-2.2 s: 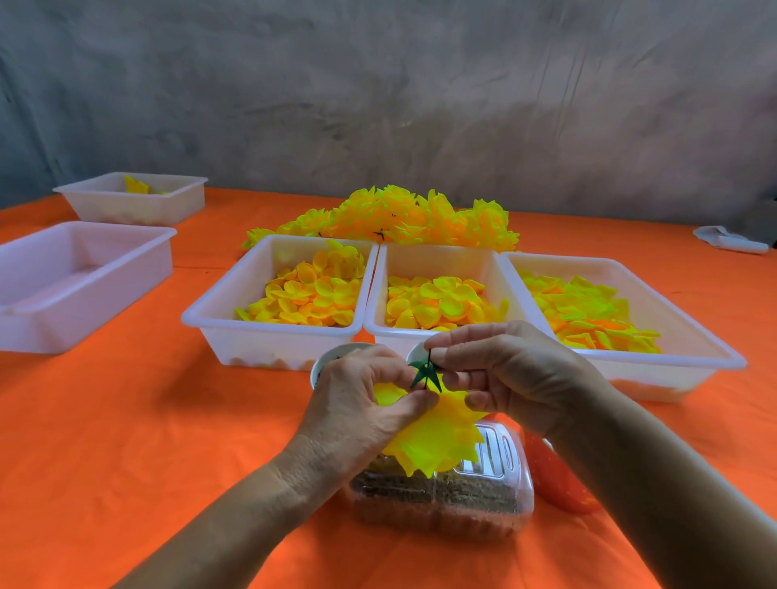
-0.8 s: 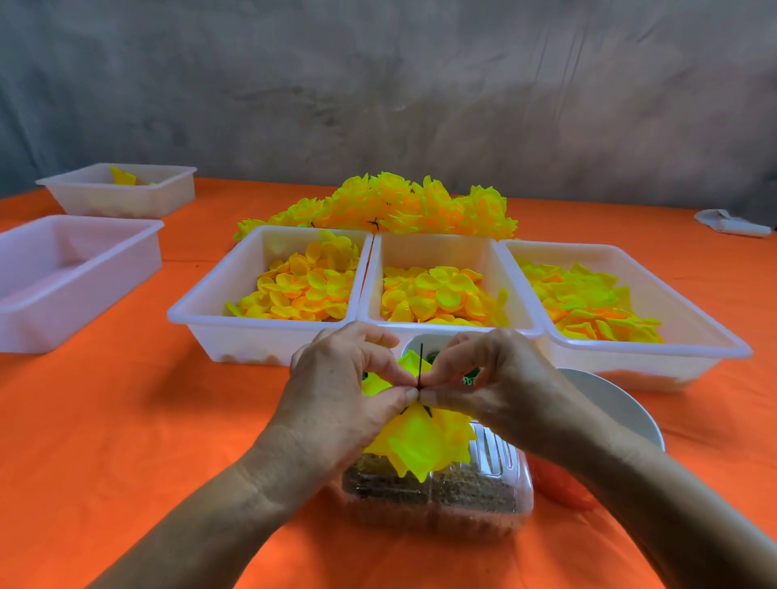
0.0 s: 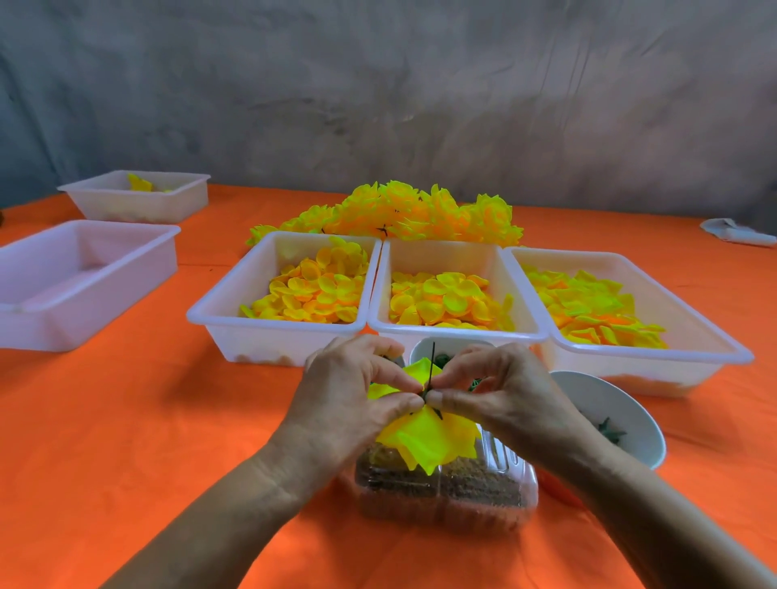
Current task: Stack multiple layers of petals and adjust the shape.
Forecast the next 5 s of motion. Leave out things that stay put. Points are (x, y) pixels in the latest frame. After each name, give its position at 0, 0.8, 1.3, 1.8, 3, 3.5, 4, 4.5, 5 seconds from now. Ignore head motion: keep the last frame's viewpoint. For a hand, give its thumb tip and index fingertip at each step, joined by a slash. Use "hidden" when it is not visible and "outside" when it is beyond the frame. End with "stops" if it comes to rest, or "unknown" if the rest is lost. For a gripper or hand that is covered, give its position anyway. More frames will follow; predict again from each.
yellow fabric rose: (426, 427) (424, 430) (423, 429) (418, 422) (427, 431) (423, 430) (421, 431) (423, 388) (435, 305)
green star-shaped calyx: (426, 398) (420, 403) hidden hidden (425, 400) (424, 402) (424, 406) (424, 366) (439, 280)
left hand: (425, 400)/(426, 381) (447, 375)/(436, 370) (438, 369)/(432, 373) (444, 368)/(437, 375) (444, 368)/(436, 373) (444, 367)/(436, 372) (451, 365)/(437, 363) (387, 334)/(391, 344) (402, 291)/(395, 281)
right hand: (419, 397)/(426, 395) (410, 397)/(422, 398) (412, 387)/(428, 401) (417, 378)/(430, 396) (412, 406)/(419, 400) (409, 397)/(420, 396) (407, 395)/(417, 394) (415, 354)/(422, 354) (435, 264)/(439, 269)

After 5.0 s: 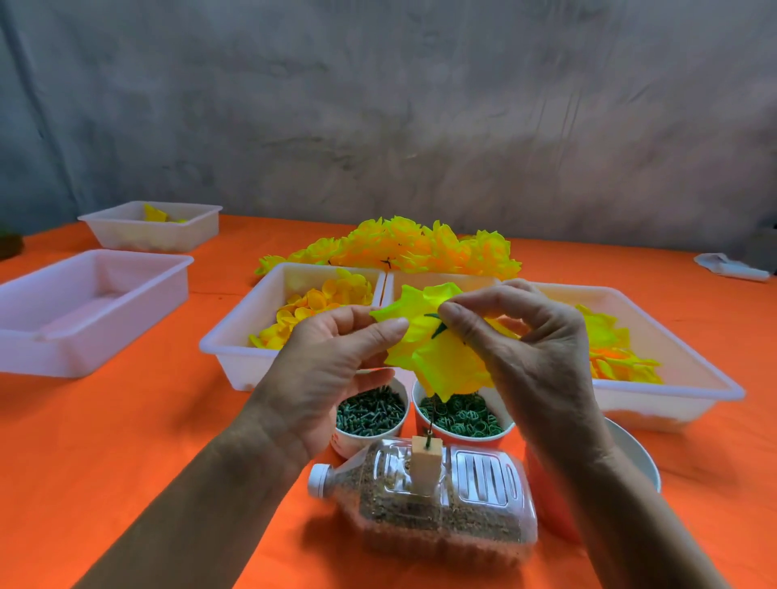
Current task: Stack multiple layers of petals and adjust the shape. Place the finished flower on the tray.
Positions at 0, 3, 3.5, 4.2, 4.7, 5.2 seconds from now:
yellow fabric rose: (437, 344) (452, 340) (454, 335) (456, 329) (444, 296) (442, 262)
left hand: (407, 331)/(400, 320) (434, 303)/(437, 301) (427, 291)/(417, 297) (429, 318)/(424, 314) (422, 289)/(417, 285) (417, 263)/(412, 260)
right hand: (438, 308)/(440, 311) (440, 367)/(444, 346) unknown

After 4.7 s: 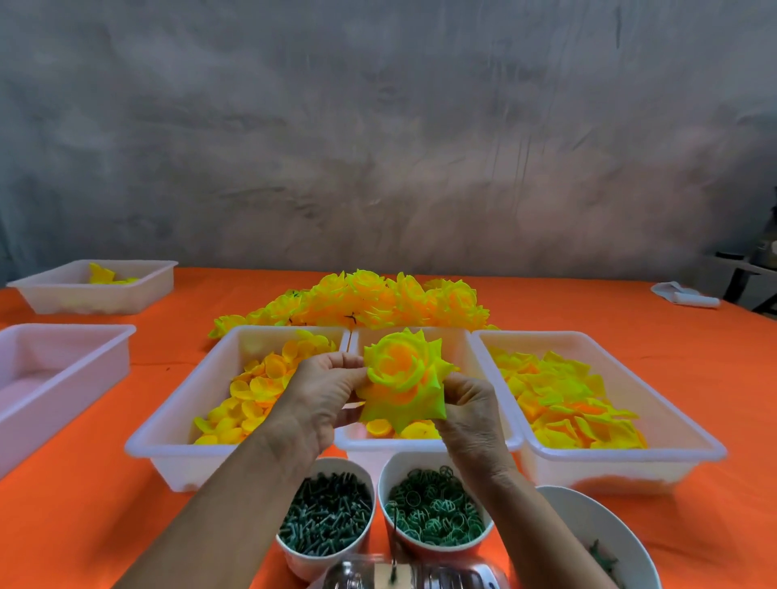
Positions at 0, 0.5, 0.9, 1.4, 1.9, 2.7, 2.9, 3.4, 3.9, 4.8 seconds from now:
yellow fabric rose: (404, 376) (402, 329) (418, 288) (429, 259) (452, 288) (457, 306) stops
left hand: (382, 367)/(375, 364) (378, 330)/(371, 328) (365, 317)/(372, 324) (368, 316)/(377, 320) (367, 316)/(375, 321) (254, 328)/(259, 329) (258, 337)/(266, 340) (271, 334)/(277, 345) (312, 350)/(306, 347) (307, 341)/(308, 338)
right hand: (398, 393)/(403, 397) (394, 349)/(400, 350) (414, 312)/(415, 307) (425, 277)/(426, 275) (416, 281)/(419, 278) (313, 357)/(314, 356) (278, 391)/(291, 380) (304, 356)/(303, 366) (315, 339)/(316, 338) (323, 339)/(323, 345)

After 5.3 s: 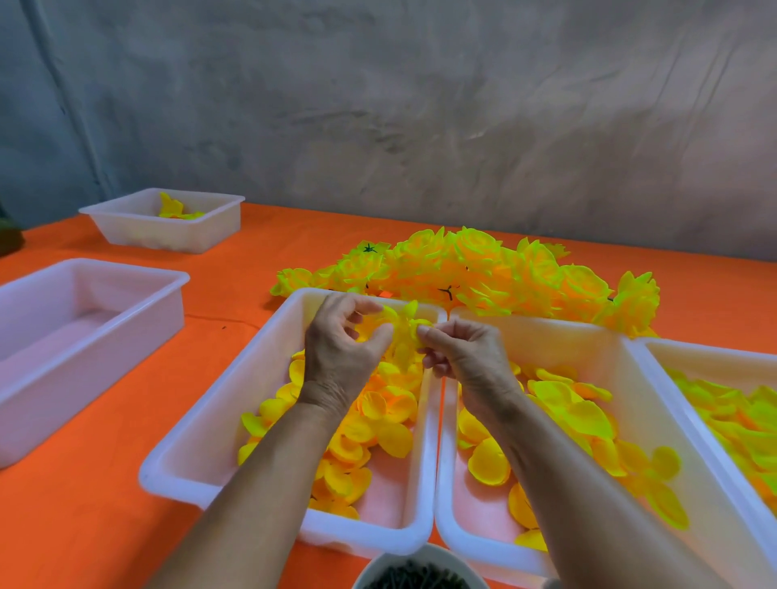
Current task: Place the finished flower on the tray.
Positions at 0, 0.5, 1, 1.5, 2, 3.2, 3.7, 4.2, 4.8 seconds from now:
left hand: (392, 323)/(383, 307) (396, 326)/(403, 321) (394, 320)/(401, 322) (390, 316)/(396, 318) (401, 310)/(383, 336) (408, 342)/(403, 335) (393, 329)/(392, 335) (381, 327)/(382, 332) (409, 339)/(398, 336)
right hand: (415, 327)/(422, 337) (415, 314)/(417, 324) (410, 329)/(417, 339) (408, 330)/(402, 338) (413, 325)/(440, 344) (417, 331)/(418, 323) (434, 320)/(434, 321) (433, 319)/(435, 318) (418, 326)/(420, 341)

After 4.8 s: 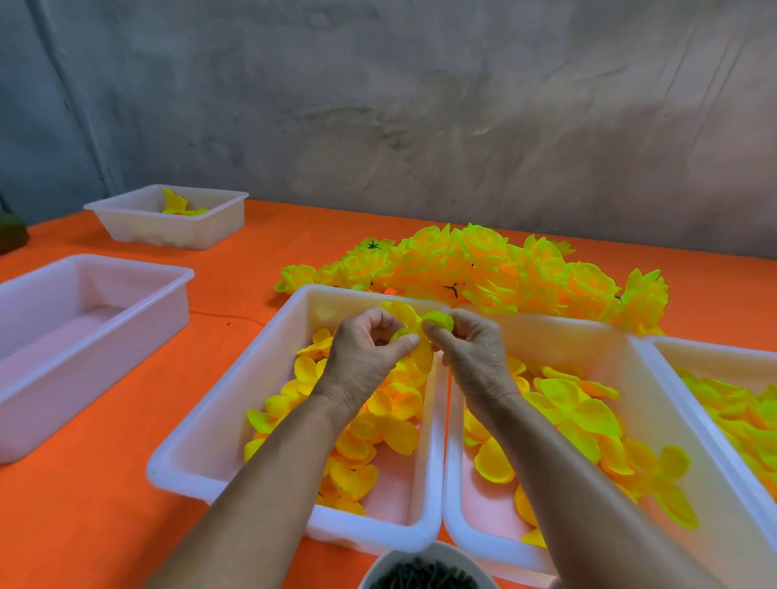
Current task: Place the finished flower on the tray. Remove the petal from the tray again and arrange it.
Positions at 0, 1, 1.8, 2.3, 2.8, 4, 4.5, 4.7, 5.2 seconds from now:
small yellow petal piece: (415, 328) (377, 305) (337, 292) (377, 335) hidden hidden hidden hidden hidden
left hand: (415, 336)/(405, 333) (367, 314)/(375, 318) (329, 302)/(336, 325) (375, 322)/(366, 341) (370, 369)/(361, 376) (549, 362)/(541, 351) (541, 354)/(536, 352) (538, 351)/(542, 354) (524, 333)/(493, 360)
right hand: (425, 323)/(427, 338) (481, 307)/(477, 315) (361, 390)/(361, 368) (429, 343)/(421, 337) (589, 372)/(590, 367) (566, 359)/(579, 370) (564, 360)/(578, 375) (569, 353)/(590, 375) (548, 373)/(537, 377)

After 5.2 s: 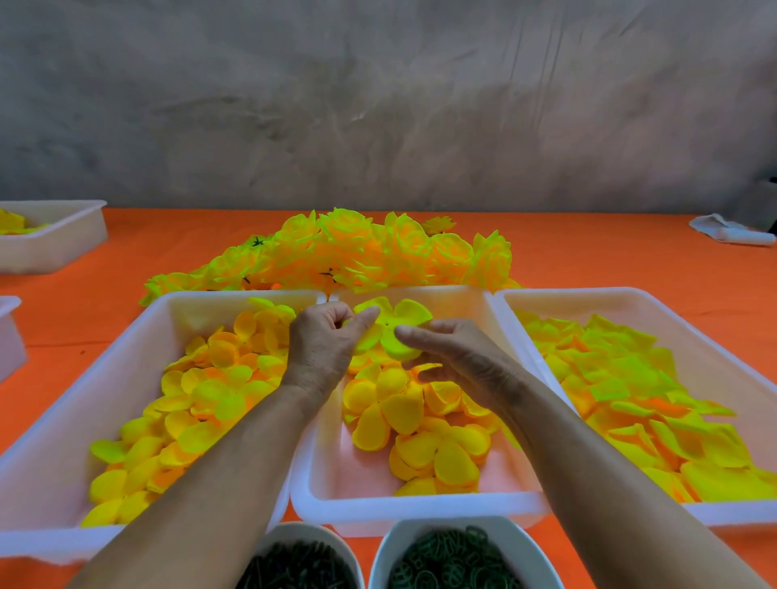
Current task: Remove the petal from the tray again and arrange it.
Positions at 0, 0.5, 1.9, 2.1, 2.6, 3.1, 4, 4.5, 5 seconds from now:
large yellow four-lobed petal piece: (392, 324) (405, 299) (379, 316) (381, 318) (387, 326) (387, 342) (373, 330) (393, 340) (389, 351)
left hand: (376, 305)/(346, 337) (371, 285)/(378, 325) (396, 321)/(387, 300) (400, 325)/(391, 304) (406, 327)/(390, 291) (379, 310)/(372, 315) (357, 288)/(345, 294) (402, 314)/(400, 322) (396, 308)/(397, 337)
right hand: (389, 338)/(390, 345) (413, 320)/(421, 334) (407, 322)/(401, 325) (409, 324)/(412, 334) (406, 323)/(433, 338) (404, 331)/(404, 336) (405, 325)/(408, 336) (412, 329)/(406, 319) (398, 331)/(403, 337)

